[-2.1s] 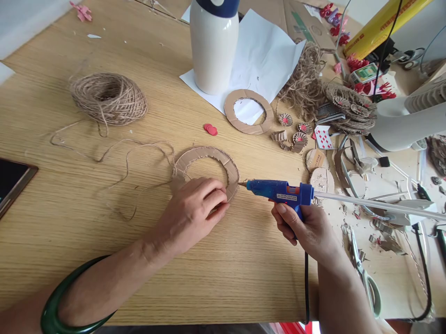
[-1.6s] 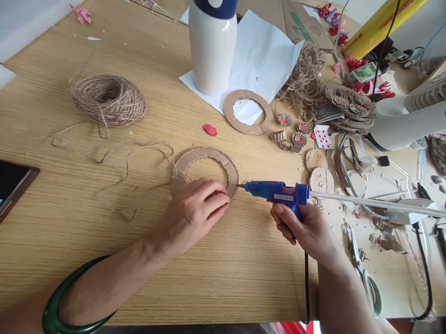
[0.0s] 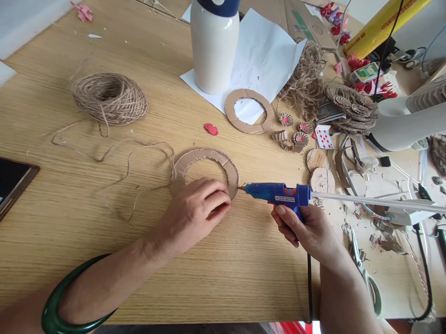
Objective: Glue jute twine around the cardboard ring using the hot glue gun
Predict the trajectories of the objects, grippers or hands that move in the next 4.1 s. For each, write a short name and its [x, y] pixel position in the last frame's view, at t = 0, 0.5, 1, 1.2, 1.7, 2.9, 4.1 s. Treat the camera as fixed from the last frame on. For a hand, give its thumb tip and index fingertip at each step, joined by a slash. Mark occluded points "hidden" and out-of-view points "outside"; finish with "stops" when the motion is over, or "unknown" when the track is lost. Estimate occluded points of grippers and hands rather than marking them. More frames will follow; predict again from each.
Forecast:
left hand: [226, 201]/[230, 204] [226, 200]/[230, 204] [226, 200]/[230, 204] [227, 201]/[230, 203] [223, 198]/[224, 202] [220, 193]/[221, 198] [223, 196]/[223, 198]

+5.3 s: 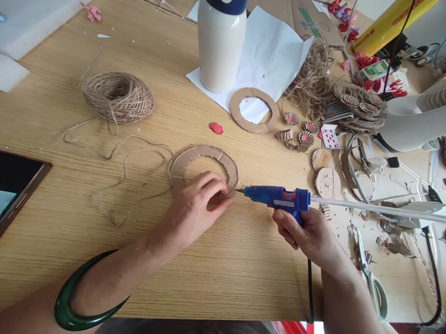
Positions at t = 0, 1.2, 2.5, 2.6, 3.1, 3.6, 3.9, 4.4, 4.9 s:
blue hot glue gun: [281, 199] [282, 196] [290, 194] [291, 192] [305, 178] [301, 177] [300, 175] [295, 179] [295, 180]
twine-edged cardboard ring: [204, 177] [205, 176] [207, 178] [207, 177] [221, 178] stops
loose jute twine strand: [130, 153] [130, 153] [130, 153] [130, 153] [130, 153] [130, 153] [169, 189] [171, 196] [88, 190]
long translucent glue stick: [373, 209] [372, 208] [381, 207] [383, 208] [415, 212] [406, 206] [405, 207] [403, 204] [393, 204]
left hand: [227, 196]/[227, 196] [229, 196]/[232, 198] [229, 197]/[232, 199] [229, 197]/[232, 197] [241, 205]/[254, 194] [173, 183]/[194, 162] [177, 176]/[180, 180] [165, 197]/[181, 187] [22, 176]/[80, 158]
right hand: [273, 209]/[285, 228] [275, 207]/[284, 224] [283, 204]/[287, 222] [284, 201]/[286, 219] [298, 184]/[289, 199] [295, 182]/[287, 198] [294, 179]/[286, 197] [293, 187]/[281, 202] [290, 187]/[279, 202]

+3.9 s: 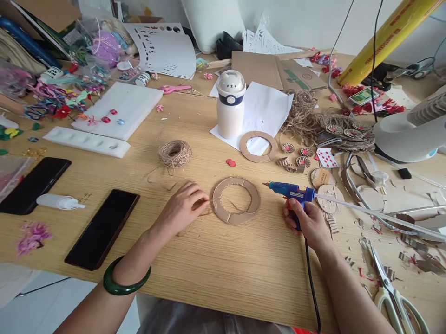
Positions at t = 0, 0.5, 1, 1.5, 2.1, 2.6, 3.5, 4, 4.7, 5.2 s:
blue hot glue gun: [294, 193] [289, 196] [290, 197] [290, 196] [291, 196] [294, 200] [288, 206] [283, 210] stops
loose jute twine strand: [203, 208] [205, 212] [177, 206] [133, 146] [184, 186] stops
long translucent glue stick: [373, 213] [366, 210] [363, 211] [366, 211] [373, 214] [378, 211] [358, 207] stops
left hand: [206, 199]/[208, 202] [202, 212]/[211, 206] [166, 201]/[183, 194] [112, 117]/[121, 111] [244, 212]/[242, 203] [242, 215]/[243, 210] [240, 207]/[241, 211] [243, 211]/[242, 210] stops
right hand: [289, 197]/[288, 211] [287, 203]/[282, 215] [286, 202]/[282, 216] [285, 202]/[283, 217] [288, 201]/[282, 214] [291, 205]/[291, 223] [285, 213]/[294, 230] [282, 216]/[292, 233] [280, 218]/[293, 234] [280, 220]/[293, 235]

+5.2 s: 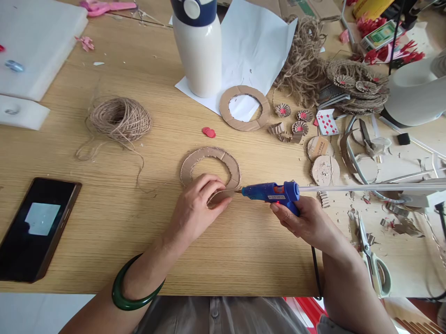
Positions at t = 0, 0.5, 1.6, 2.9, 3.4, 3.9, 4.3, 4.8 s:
blue hot glue gun: [275, 193] [276, 192] [281, 189] [277, 191] [286, 183] [300, 169] [278, 185] [264, 168]
long translucent glue stick: [369, 187] [367, 187] [369, 186] [366, 187] [379, 186] [381, 195] [352, 201] [338, 212]
left hand: [228, 194]/[227, 190] [228, 195]/[226, 191] [229, 195]/[227, 191] [228, 196]/[229, 198] [233, 197]/[229, 197] [237, 204]/[243, 206] [299, 220]/[292, 207] [268, 199]/[267, 204]
right hand: [271, 202]/[285, 217] [270, 202]/[279, 214] [275, 198]/[288, 214] [271, 201]/[277, 213] [280, 191]/[284, 206] [306, 173]/[277, 181] [294, 188]/[256, 192] [324, 222]/[321, 204]

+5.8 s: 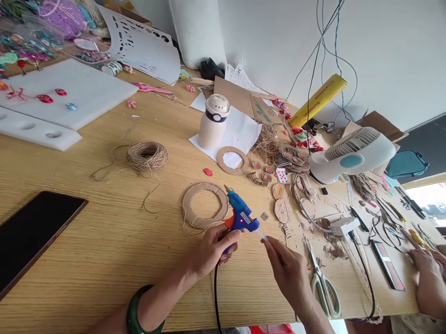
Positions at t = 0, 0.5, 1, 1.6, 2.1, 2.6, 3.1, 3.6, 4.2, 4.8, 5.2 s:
blue hot glue gun: [241, 213] [240, 208] [267, 213] [257, 200] [253, 207] [252, 208] [255, 206] [248, 208] stops
long translucent glue stick: [270, 247] [280, 252] [321, 260] [303, 212] [302, 206] [298, 205] [299, 205] [294, 204] stops
left hand: [242, 230]/[244, 235] [240, 225]/[244, 230] [249, 256]/[249, 245] [215, 217]/[215, 212] [208, 210]/[209, 212] [208, 210]/[210, 213] [211, 214]/[212, 217] stops
right hand: [266, 245]/[260, 246] [271, 255]/[266, 244] [259, 226]/[246, 227] [256, 206]/[246, 211] [253, 212]/[247, 224] [251, 214]/[246, 227] [253, 211]/[247, 224] [247, 212]/[243, 226] [246, 214]/[245, 228] stops

